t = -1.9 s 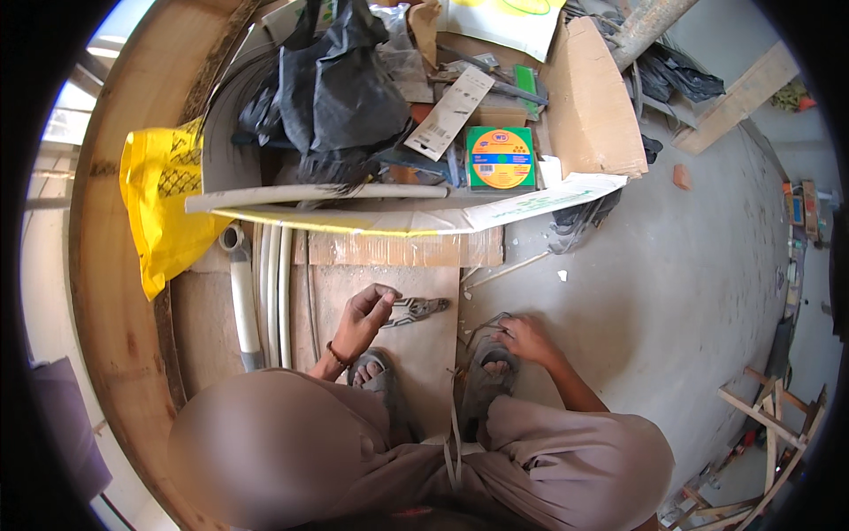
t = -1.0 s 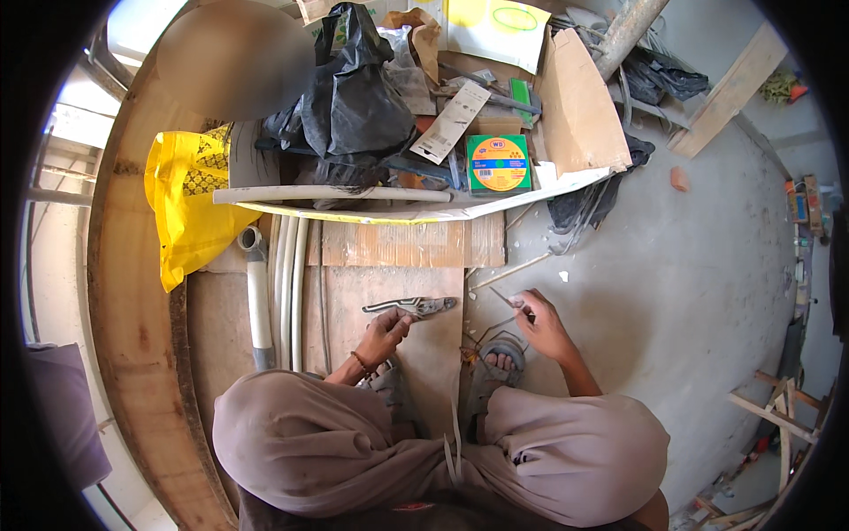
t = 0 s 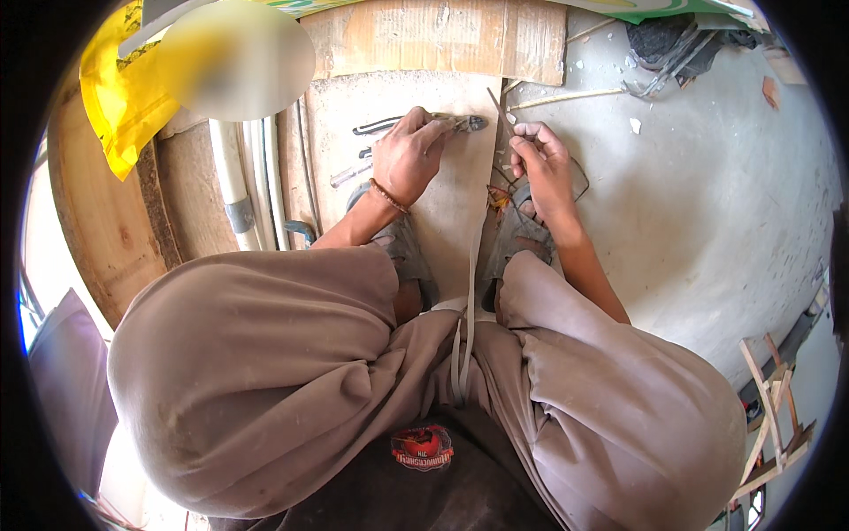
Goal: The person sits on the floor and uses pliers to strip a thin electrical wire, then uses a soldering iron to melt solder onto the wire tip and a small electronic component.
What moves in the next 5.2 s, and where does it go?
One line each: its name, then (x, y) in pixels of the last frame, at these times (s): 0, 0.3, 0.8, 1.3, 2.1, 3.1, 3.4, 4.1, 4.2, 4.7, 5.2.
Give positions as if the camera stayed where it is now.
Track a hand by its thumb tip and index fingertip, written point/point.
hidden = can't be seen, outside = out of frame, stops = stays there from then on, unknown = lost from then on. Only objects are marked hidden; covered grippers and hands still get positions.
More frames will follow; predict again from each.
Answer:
thin metal file: (503, 113) (483, 115) (474, 109) (467, 111) (456, 108) (454, 107) (451, 101) (460, 107) (452, 100) (465, 99) (446, 96)
metal pliers with dark handles: (438, 126) (440, 127) (440, 127) (433, 124) (386, 130) (382, 138) stops
right hand: (515, 139)/(512, 134) (498, 136)/(498, 133) (493, 131)/(495, 123) (487, 131)/(488, 121) (477, 129)/(475, 123) (482, 127)/(484, 120) (481, 124)/(483, 118) (486, 128)/(486, 120) (479, 123)/(479, 113) (492, 121)/(491, 114) (479, 122)/(477, 113)

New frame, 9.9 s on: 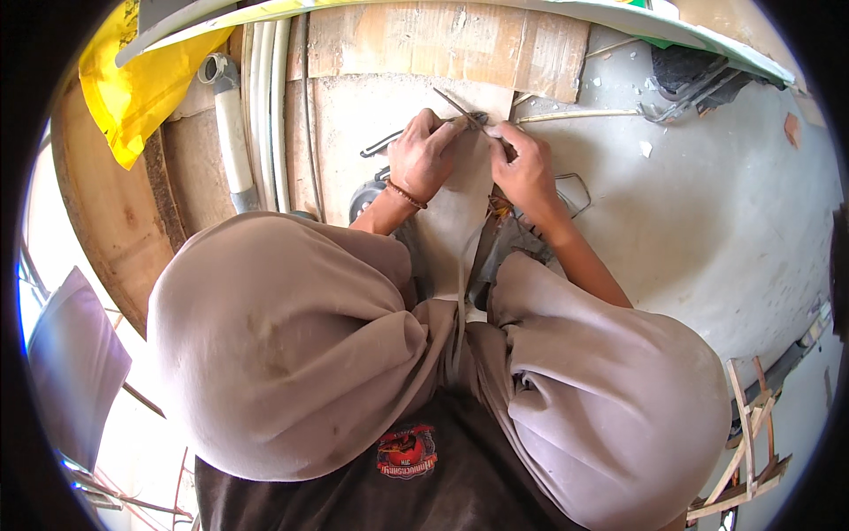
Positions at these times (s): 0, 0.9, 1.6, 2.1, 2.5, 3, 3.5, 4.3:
thin metal file: (464, 113) (461, 99) (448, 200) hidden hidden hidden hidden (522, 281)
clear-handled tester screwdriver: hidden hidden (449, 196) (454, 215) (452, 212) (465, 221) (465, 231) (464, 246)
metal pliers with dark handles: (386, 142) (385, 141) (439, 150) stops
left hand: (450, 138)/(465, 120) (452, 137)/(467, 121) (435, 114)/(458, 101) (429, 139)/(446, 119) (399, 105)/(411, 116) (427, 132)/(446, 110) (390, 103)/(413, 122) (414, 154)/(441, 143)
right hand: (490, 132)/(490, 124) (494, 119)/(493, 112) (445, 224)/(451, 202) (450, 251)/(441, 238) (448, 245)/(464, 240) (450, 244)/(484, 245) (451, 252)/(485, 257) (456, 280)/(476, 274)

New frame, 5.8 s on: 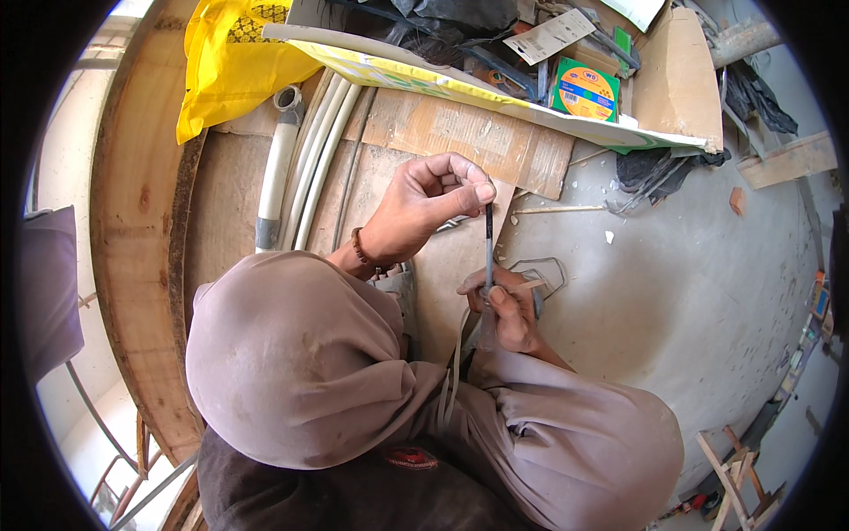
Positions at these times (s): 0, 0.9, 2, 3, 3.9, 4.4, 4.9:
thin metal file: (528, 285) hidden hidden (527, 240) (480, 210) stops
clear-handled tester screwdriver: (490, 265) (480, 263) (467, 251) (389, 215) (380, 239) hidden hidden
metal pliers with dark handles: (454, 223) (454, 223) (454, 223) (482, 212) (474, 207) stops
left hand: (481, 191)/(483, 189) (471, 174)/(471, 195) (457, 174)/(477, 181) (453, 214)/(459, 209) (464, 218)/(472, 208) stops
right hand: (496, 291)/(463, 290) (463, 282)/(477, 287) (453, 278)/(465, 278) (521, 251)/(520, 248) (482, 227)/(486, 216) (482, 226)/(487, 216) (480, 230)/(484, 222)

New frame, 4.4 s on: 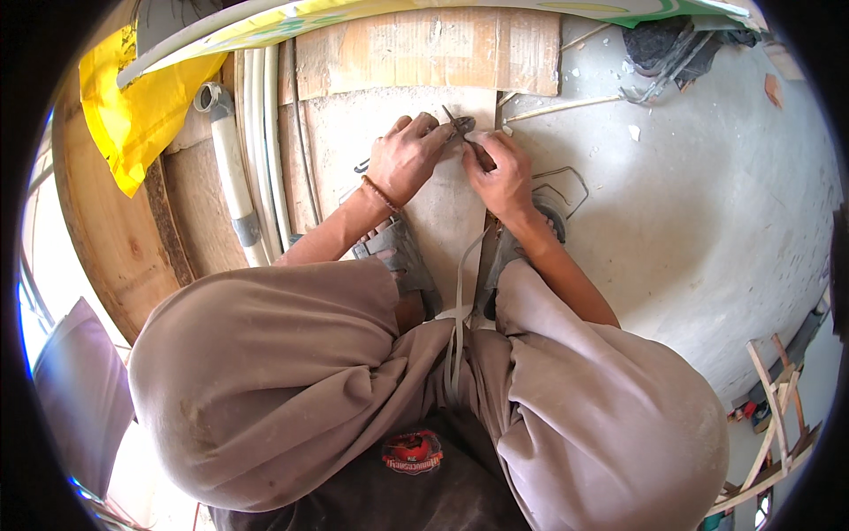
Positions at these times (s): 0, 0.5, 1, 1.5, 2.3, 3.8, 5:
thin metal file: (460, 131) (461, 134) (456, 130) (457, 127) (465, 144) (740, 85) (710, 47)
metal pliers with dark handles: (452, 130) (455, 128) (456, 129) (454, 128) (456, 130) (424, 155) (424, 155)
right hand: (470, 147)/(472, 134) (469, 151)/(470, 141) (470, 158)/(467, 142) (472, 152)/(470, 138) (473, 160)/(470, 147) (741, 139)/(719, 131) (723, 131)/(695, 85)

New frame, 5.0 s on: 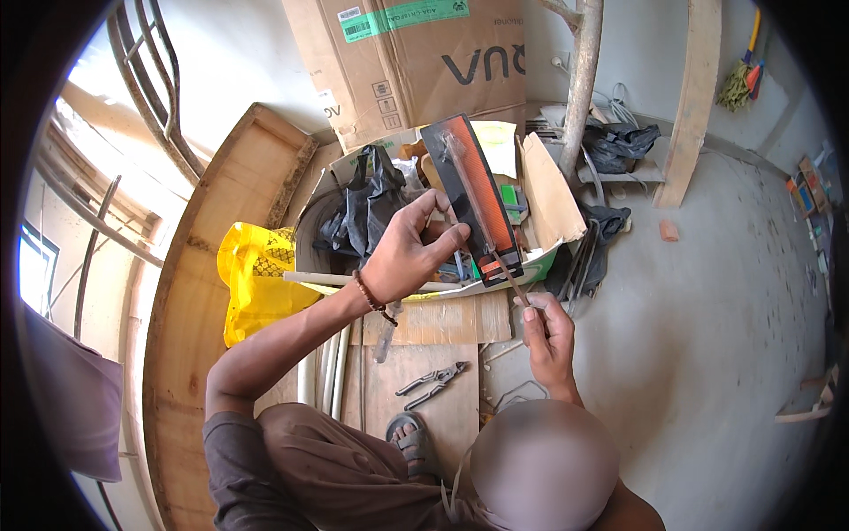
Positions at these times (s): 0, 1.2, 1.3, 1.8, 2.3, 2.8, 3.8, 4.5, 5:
thin metal file: (515, 285) (506, 291) (506, 293) (503, 293) (501, 285) (501, 288) (495, 300) (552, 285) (598, 270)
black and orange blister package: (471, 199) (468, 214) (467, 215) (468, 221) (448, 196) (436, 196) (433, 202) (470, 286) (467, 299)
left hand: (465, 231)/(453, 222) (457, 230)/(454, 225) (454, 230)/(453, 223) (455, 232)/(452, 229) (436, 213)/(429, 211) (424, 207)/(415, 204) (422, 209)/(412, 210) (441, 280)/(444, 278) (444, 291)/(444, 289)
right hand: (526, 310)/(518, 302) (518, 314)/(503, 314) (516, 314)/(502, 314) (514, 318)/(503, 312) (516, 310)/(510, 316) (512, 313)/(513, 314) (506, 318)/(510, 323) (572, 295)/(568, 295) (596, 282)/(587, 269)

